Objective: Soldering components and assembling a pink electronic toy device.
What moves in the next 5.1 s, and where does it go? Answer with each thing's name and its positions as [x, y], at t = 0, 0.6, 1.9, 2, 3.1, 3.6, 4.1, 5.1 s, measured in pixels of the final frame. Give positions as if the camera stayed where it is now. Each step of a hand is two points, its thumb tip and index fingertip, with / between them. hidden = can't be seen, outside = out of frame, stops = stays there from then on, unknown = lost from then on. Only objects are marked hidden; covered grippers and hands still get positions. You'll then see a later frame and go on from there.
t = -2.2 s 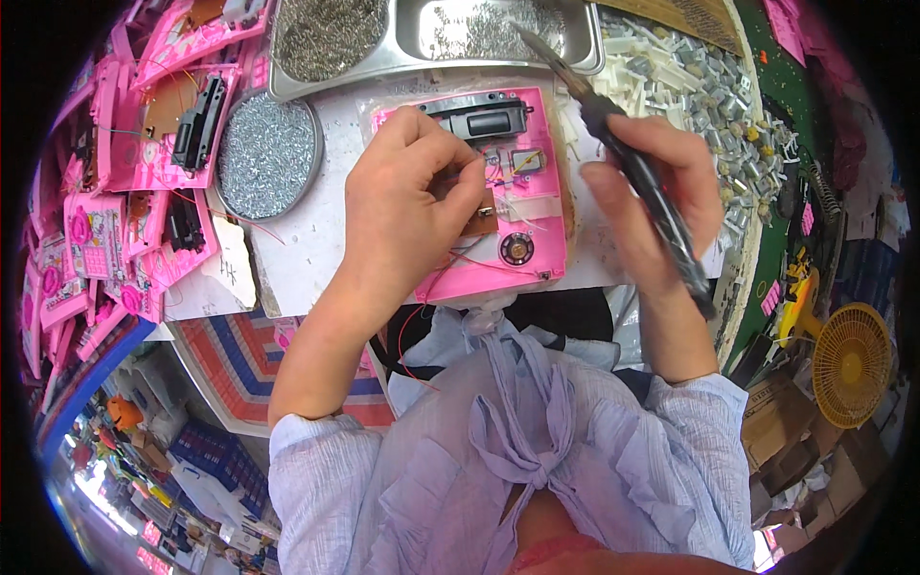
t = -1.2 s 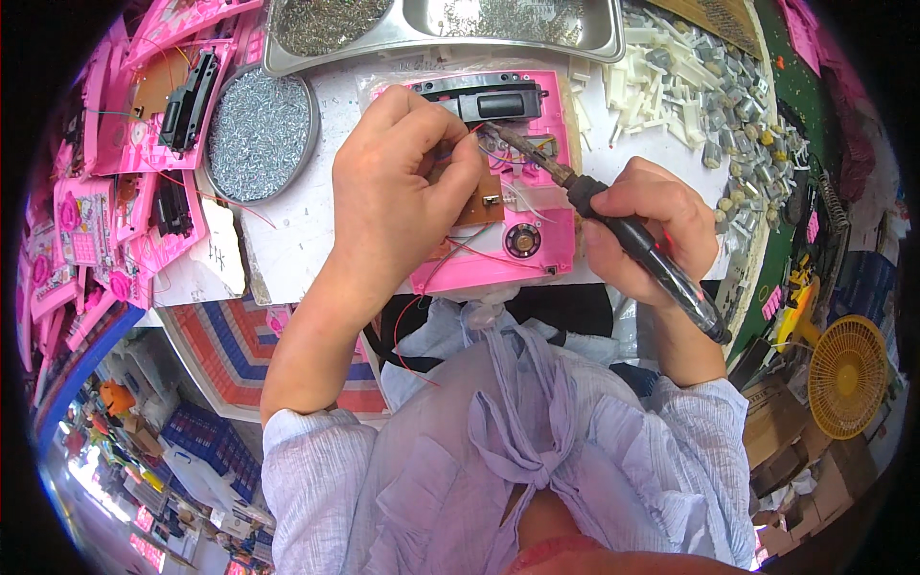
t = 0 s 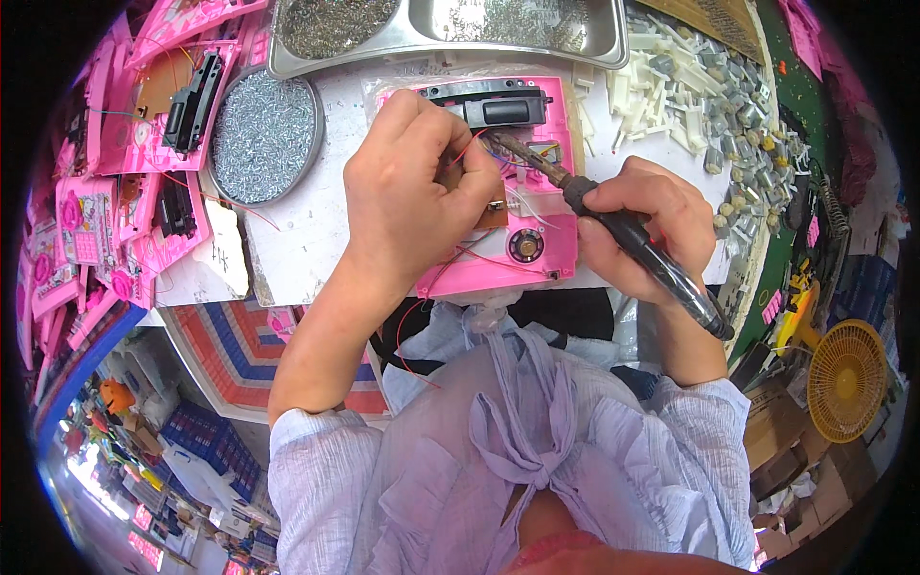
black soldering iron: [608, 216] [644, 244] [640, 185] [638, 186] [674, 305] [683, 308] [700, 307] [707, 315]
pink toy body with electronics: [496, 184] [496, 184] [483, 152] [483, 153] [481, 169] stops
left hand: [470, 146]/[459, 150] [472, 145]/[458, 151] [511, 193]/[505, 182] [510, 192]/[504, 182] [510, 223]/[512, 207] [508, 222]/[513, 205] [504, 230]/[523, 217] [505, 238]/[519, 225]
right hand: [583, 216]/[592, 195] [604, 233]/[622, 212] [553, 183]/[550, 132] [553, 185]/[549, 135] [623, 292]/[617, 275] [628, 292]/[621, 273] [649, 296]/[646, 276] [656, 299]/[653, 277]

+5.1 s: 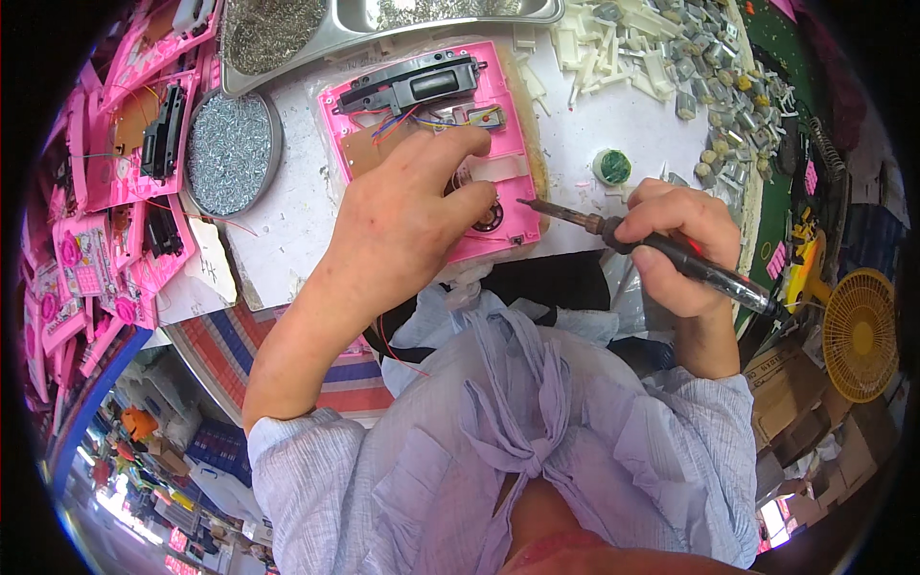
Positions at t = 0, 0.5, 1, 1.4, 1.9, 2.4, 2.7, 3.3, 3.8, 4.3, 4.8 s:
black soldering iron: [650, 247] [699, 260] [856, 256] [842, 196] [839, 161] [839, 161] [839, 161] [839, 161] hidden hidden hidden
pink toy body with electronics: [434, 148] [434, 148] [434, 148] [434, 148] [434, 148] [434, 148] [445, 180] [457, 163] [467, 161] [451, 167] [438, 177]
pink plastic back cover: hidden hidden hidden hidden hidden hidden hidden hidden hidden [773, 44] [446, 159]
left hand: [465, 211]/[476, 196] [459, 222]/[482, 200] [468, 229]/[469, 207] [456, 234]/[434, 191] [438, 232]/[471, 198] [436, 198]/[451, 167] [458, 140]/[476, 109] [451, 110]/[447, 91] [454, 107]/[455, 67] [430, 117]/[413, 53] [427, 199]/[343, 107]
right hand: [632, 254]/[624, 230] [664, 257]/[660, 227] [843, 247]/[845, 236] [838, 182]/[835, 177] [589, 145]/[586, 127] [492, 118]/[528, 106] [507, 115]/[531, 111] [530, 138]/[529, 124] unknown

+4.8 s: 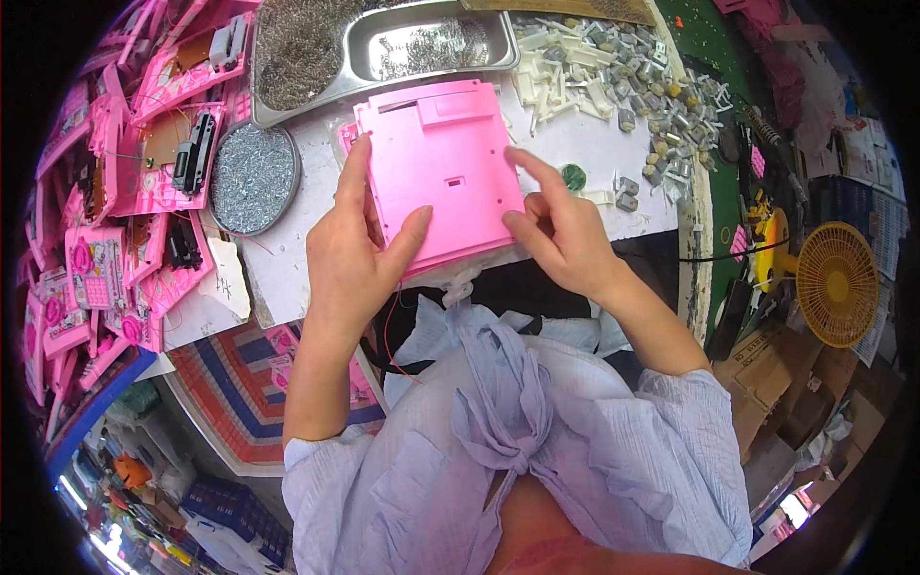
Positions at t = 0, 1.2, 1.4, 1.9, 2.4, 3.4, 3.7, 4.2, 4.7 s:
left hand: [425, 212]/[358, 139] [269, 199]/[261, 194] [267, 190]/[264, 191] [314, 172]/[309, 173] [364, 151]/[347, 161] [434, 215]/[451, 218] [430, 205]/[448, 198] [435, 193]/[449, 195] [449, 160]/[445, 152]
right hand: [510, 214]/[516, 145] [464, 165]/[456, 147] [302, 144]/[303, 135] [244, 148]/[252, 136] [473, 70]/[480, 64] [458, 236]/[457, 204] [450, 222]/[446, 184] [464, 199]/[456, 169] [456, 96]/[456, 90]

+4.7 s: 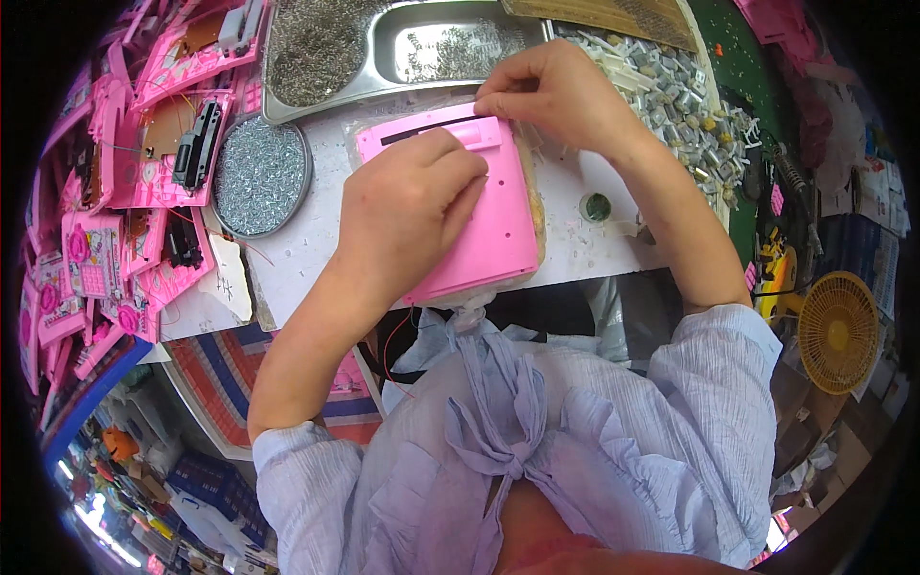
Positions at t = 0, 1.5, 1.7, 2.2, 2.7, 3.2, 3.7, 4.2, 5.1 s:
gray electric screwdriver: hidden hidden hidden hidden outside [721, 177] [728, 269] [703, 308] [655, 304]
left hand: [475, 182]/[471, 173] [484, 255]/[500, 232] [492, 252]/[507, 226] [326, 197]/[320, 185] [260, 198]/[256, 198] [495, 257]/[488, 242] [507, 270]/[498, 260] [454, 243]/[439, 237] [468, 244]/[451, 242]
right hand: [486, 107]/[486, 100] [577, 141]/[572, 125] [594, 152]/[589, 136] [639, 64]/[643, 41] unknown

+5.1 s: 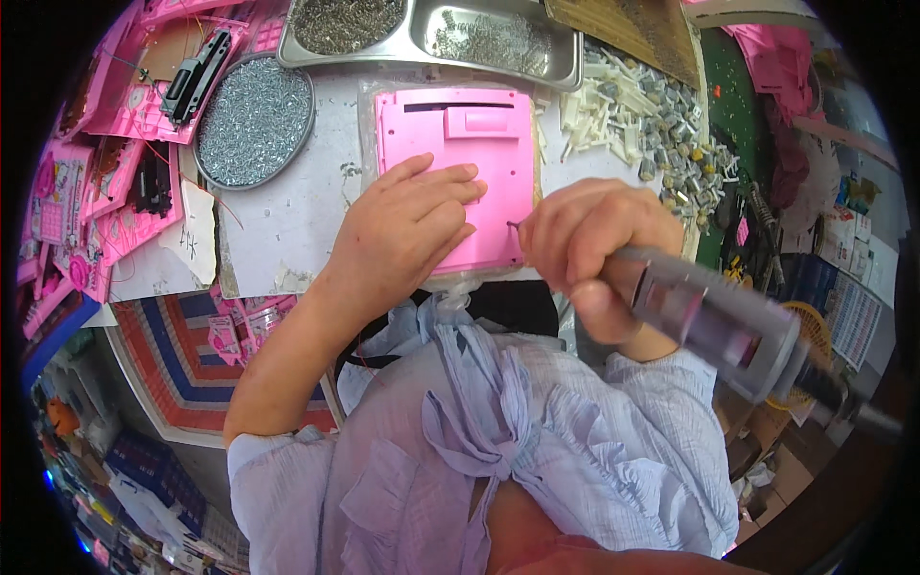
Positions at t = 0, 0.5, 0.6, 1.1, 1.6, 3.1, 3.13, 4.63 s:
gray electric screwdriver: [676, 299] [705, 199] [736, 122] [724, 59] [603, 140] [454, 24] [432, 43] [514, 226]
left hand: [467, 229]/[451, 223] [462, 232]/[446, 229] [463, 236]/[449, 232] [473, 239]/[455, 233] [417, 223]/[400, 206] [286, 143]/[282, 133] [296, 150]/[290, 140] [294, 177]/[287, 176]
right hand: [552, 294]/[581, 275] [603, 201]/[618, 181] [683, 115]/[670, 111] [670, 40]/[626, 10] [723, 353]/[554, 175] [413, 23]/[366, 24] [469, 36]/[369, 27] [409, 289]/[405, 223]

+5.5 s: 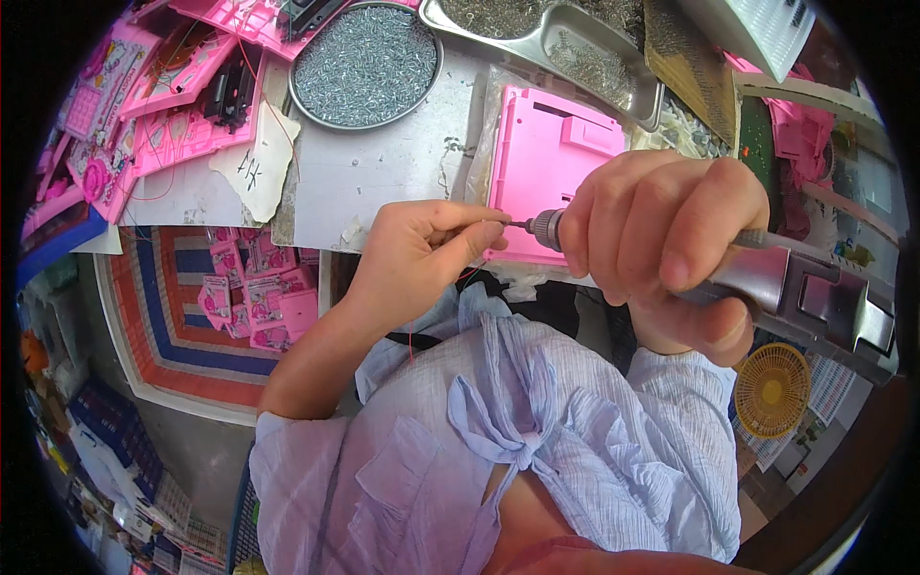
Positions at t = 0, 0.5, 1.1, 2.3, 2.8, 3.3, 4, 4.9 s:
pink toy body with electronics: [552, 177] [552, 177] [552, 177] [552, 177] [552, 177] [552, 177] [552, 177] [278, 305]
pink plastic back cover: [556, 172] [556, 172] [556, 172] [556, 172] [556, 172] [556, 172] [556, 172] [284, 299]
gray electric screwdriver: [726, 270] [744, 253] [673, 272] [692, 308] [626, 375] [791, 261] [750, 281] [794, 263]
left hand: [493, 234]/[502, 221] [495, 241]/[501, 223] [436, 211]/[416, 227] [486, 243]/[488, 232] [467, 250]/[504, 219] [558, 224]/[586, 205] [560, 221]/[579, 207] [258, 322]/[251, 314]
right hand: [737, 374]/[682, 272] [776, 324]/[701, 235] [516, 259]/[548, 235] [660, 350]/[622, 269] [503, 346]/[529, 318] [755, 233]/[736, 211] [686, 261]/[675, 253] [827, 266]/[814, 239]

